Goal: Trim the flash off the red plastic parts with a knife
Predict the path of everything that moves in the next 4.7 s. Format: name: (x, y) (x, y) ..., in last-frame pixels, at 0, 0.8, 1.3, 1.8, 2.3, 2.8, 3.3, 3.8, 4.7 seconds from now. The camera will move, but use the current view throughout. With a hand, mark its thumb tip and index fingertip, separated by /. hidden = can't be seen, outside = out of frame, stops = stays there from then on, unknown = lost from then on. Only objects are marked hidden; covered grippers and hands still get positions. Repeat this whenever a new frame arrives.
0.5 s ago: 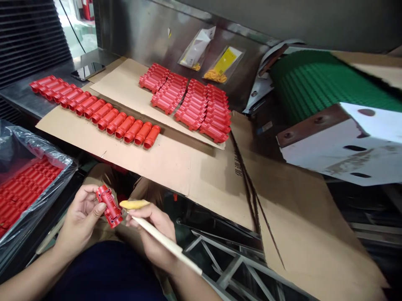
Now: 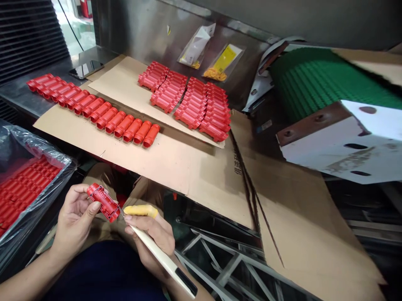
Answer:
trimming knife with long cream handle: (160, 253) (143, 264) (150, 237) (155, 253) (150, 262) (161, 254) (160, 250) (170, 225) (156, 254)
left hand: (100, 199)/(95, 191) (104, 197)/(99, 191) (103, 203)/(97, 195) (100, 200)/(95, 193) (103, 197)/(99, 191) (101, 199)/(96, 192) (100, 200)/(96, 193) (106, 196)/(103, 193) (102, 203)/(96, 195)
right hand: (129, 227)/(125, 223) (125, 227)/(115, 222) (140, 255)/(133, 251) (125, 225)/(120, 220) (129, 230)/(122, 226) (126, 230)/(123, 226) (126, 227)/(123, 224) (144, 202)/(139, 199) (128, 225)/(123, 224)

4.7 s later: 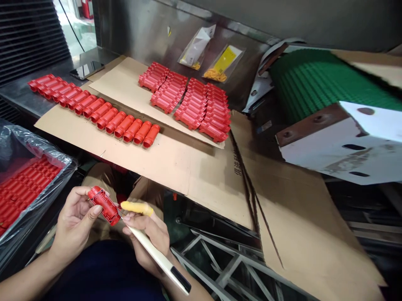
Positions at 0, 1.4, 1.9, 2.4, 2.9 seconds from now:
red plastic tubular part: (104, 206) (110, 208) (111, 209) (113, 214) (115, 216)
trimming knife with long cream handle: (155, 253) (150, 253) (150, 251) (165, 233) (161, 241)
left hand: (102, 203)/(97, 195) (110, 209)/(105, 202) (111, 209)/(107, 204) (109, 206)/(108, 195) (112, 208)/(110, 194)
right hand: (127, 224)/(123, 223) (122, 221)/(116, 215) (124, 218)/(119, 214) (134, 211)/(133, 207) (132, 214)/(130, 211)

